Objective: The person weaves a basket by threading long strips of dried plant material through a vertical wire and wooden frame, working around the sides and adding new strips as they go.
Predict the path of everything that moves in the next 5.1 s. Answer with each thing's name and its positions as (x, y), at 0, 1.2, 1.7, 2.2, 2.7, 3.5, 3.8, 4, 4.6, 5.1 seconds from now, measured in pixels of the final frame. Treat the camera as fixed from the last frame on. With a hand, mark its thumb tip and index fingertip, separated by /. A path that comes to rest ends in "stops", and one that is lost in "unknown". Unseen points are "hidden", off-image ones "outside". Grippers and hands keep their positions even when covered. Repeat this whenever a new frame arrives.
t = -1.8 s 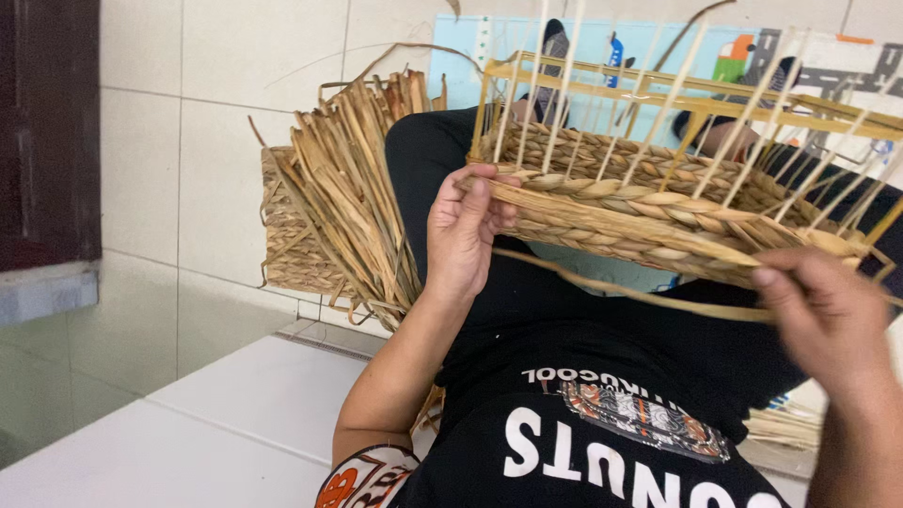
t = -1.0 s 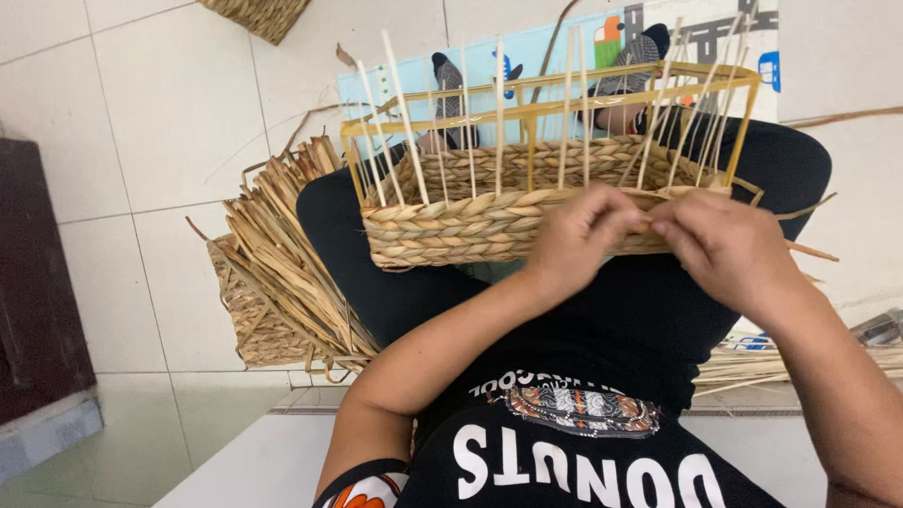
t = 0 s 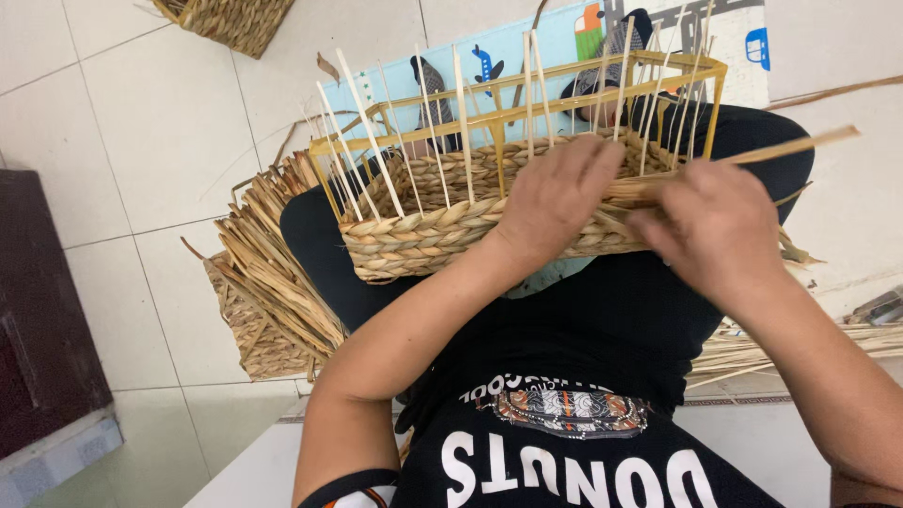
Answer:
dried plant strip: (734, 161) (723, 198) (740, 200) (698, 203) (721, 220) hidden hidden hidden hidden hidden
left hand: (593, 172)/(608, 146) (606, 172)/(600, 179) (610, 184)/(611, 180) (615, 187)/(607, 191) (617, 177)/(608, 184) (636, 174)/(624, 174) (627, 188)/(621, 184) (623, 178)/(615, 178) (626, 181)/(641, 160) (654, 167)/(660, 155)
right hand: (641, 208)/(647, 197) (622, 253)/(621, 256) (655, 201)/(664, 161) (797, 144)/(802, 154) (663, 199)/(679, 198) (686, 168)/(692, 164) (651, 170)/(646, 154) (680, 156)/(669, 171) (745, 173)/(764, 120) (708, 197)/(722, 179)

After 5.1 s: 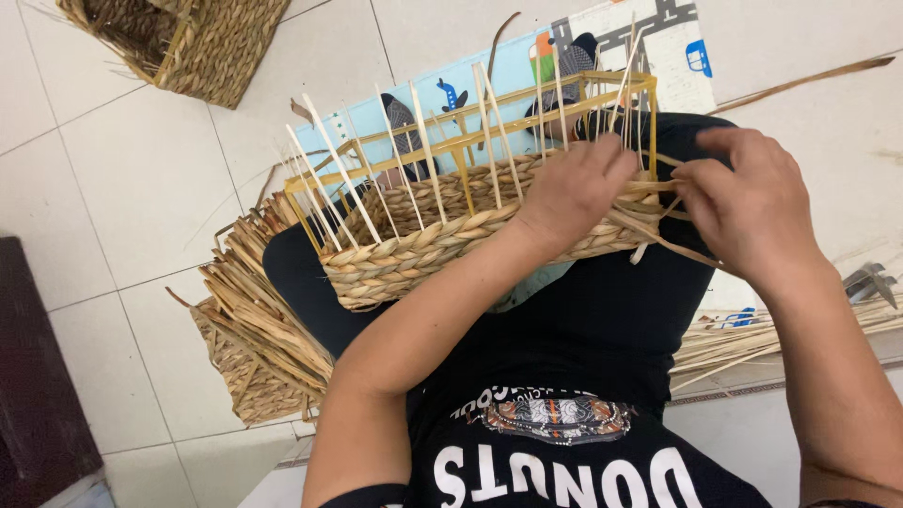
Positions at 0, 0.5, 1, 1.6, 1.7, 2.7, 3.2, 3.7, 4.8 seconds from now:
long tapering dried plant strip: hidden hidden hidden hidden hidden hidden hidden (691, 167) (828, 128)
left hand: (618, 173)/(622, 161) (624, 197)/(633, 195) (625, 188)/(619, 191) (627, 170)/(619, 173) (621, 175)/(618, 180) (638, 165)/(623, 171) (644, 169)/(631, 169) (638, 175)/(631, 183) (674, 151)/(676, 150)
right hand: (671, 197)/(682, 179) (669, 173)/(682, 165) (645, 178)/(643, 166) (720, 161)/(718, 145) (707, 160)/(718, 115) (663, 171)/(673, 168) (650, 109)/(660, 97) (734, 138)/(756, 93) outside/(890, 120)

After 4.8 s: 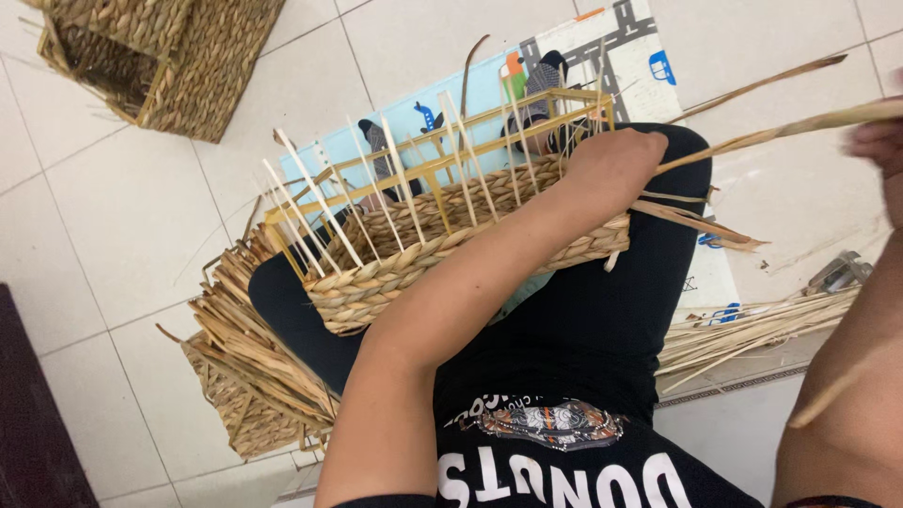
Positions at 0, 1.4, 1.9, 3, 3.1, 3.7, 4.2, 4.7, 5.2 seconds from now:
partly woven basket with yellow wire frame: (449, 212) (503, 233) (533, 248) (485, 234) (484, 236) (476, 238) (473, 233) (463, 244) (463, 244)
long tapering dried plant strip: (783, 131) (589, 315) (567, 340) (541, 337) (539, 337) (532, 329) (539, 331) (526, 331) (526, 331)
left hand: (642, 161)/(644, 160) (425, 290)/(426, 280) (432, 282)/(429, 276) (408, 302)/(406, 294) (406, 302)/(404, 293) (418, 294)/(413, 292) (408, 289)/(405, 292) (346, 303)/(287, 300) (367, 295)/(308, 292)
right hand: (873, 110)/(842, 120) (639, 171)/(653, 132) (623, 236)/(624, 228) (430, 285)/(417, 269) (425, 285)/(416, 272) (434, 294)/(428, 279) (518, 250)/(528, 246) (635, 185)/(658, 169) (594, 115)/(592, 136)

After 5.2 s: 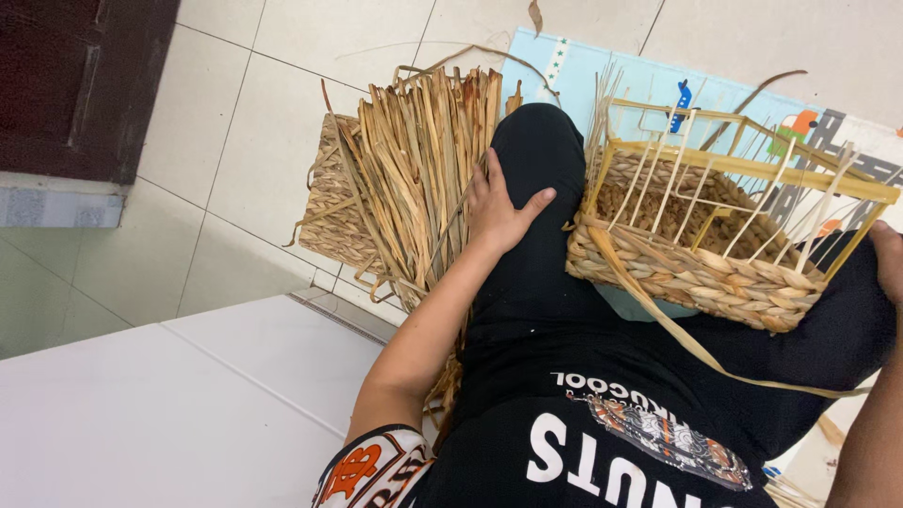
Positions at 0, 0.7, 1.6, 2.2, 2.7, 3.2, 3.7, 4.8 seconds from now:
left hand: (553, 194)/(489, 151) (547, 190)/(485, 152) (552, 186)/(499, 139) (565, 196)/(525, 140) (559, 193)/(522, 138) (556, 192)/(525, 140) stops
right hand: (873, 205)/(839, 222) (861, 208)/outside (878, 210)/outside stops

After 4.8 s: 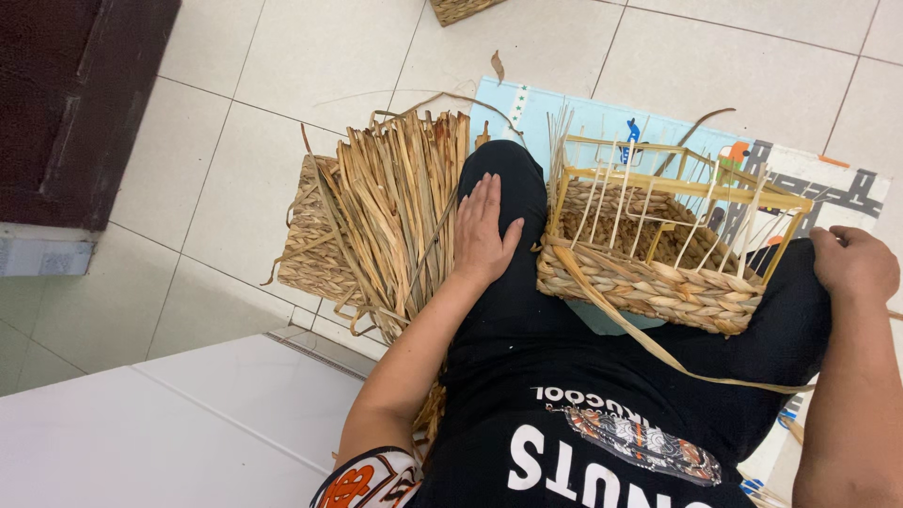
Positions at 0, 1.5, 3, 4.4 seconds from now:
left hand: (517, 220)/(493, 175) (518, 219)/(495, 177) (515, 218)/(494, 177) (498, 237)/(491, 211)
right hand: (817, 231)/(837, 233) (819, 231)/(836, 232) (820, 232)/(839, 233) (809, 268)/(802, 259)

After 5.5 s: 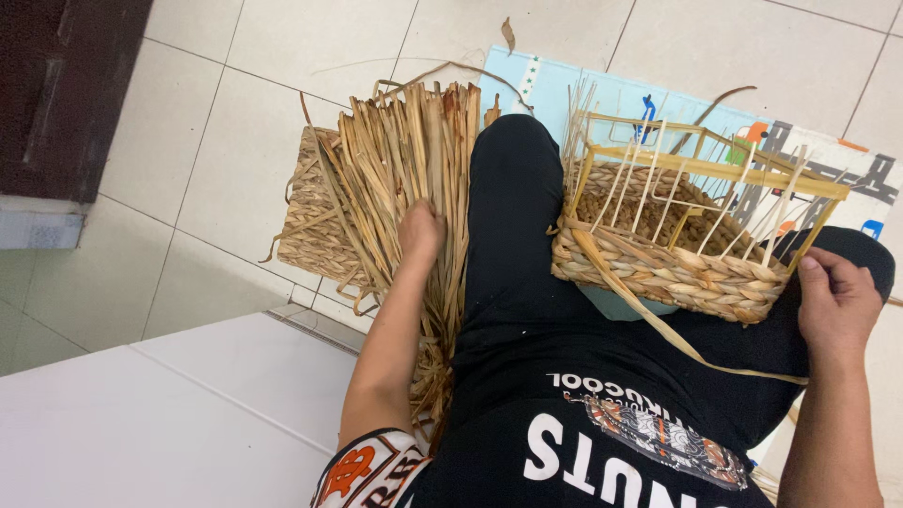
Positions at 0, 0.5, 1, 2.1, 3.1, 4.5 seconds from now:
partly woven basket with yellow wire frame: (684, 226) (688, 222) (688, 222) (709, 219) (704, 222) (698, 228)
long tapering dried plant strip: (670, 336) (670, 336) (670, 336) (670, 336) (660, 311) hidden
long pale dried plant strip: hidden (287, 162) (696, 239) (782, 306) (762, 306) (665, 300)
left hand: (438, 216)/(432, 214) (325, 120)/(329, 114) (520, 179)/(523, 167) (605, 220)/(611, 203) (607, 238)/(614, 230) (614, 231)/(615, 222)
right hand: (812, 267)/(804, 262) (700, 250)/(689, 246) (827, 284)/(813, 299) (633, 254)/(641, 250) (630, 295)/(641, 287) (685, 271)/(695, 271)

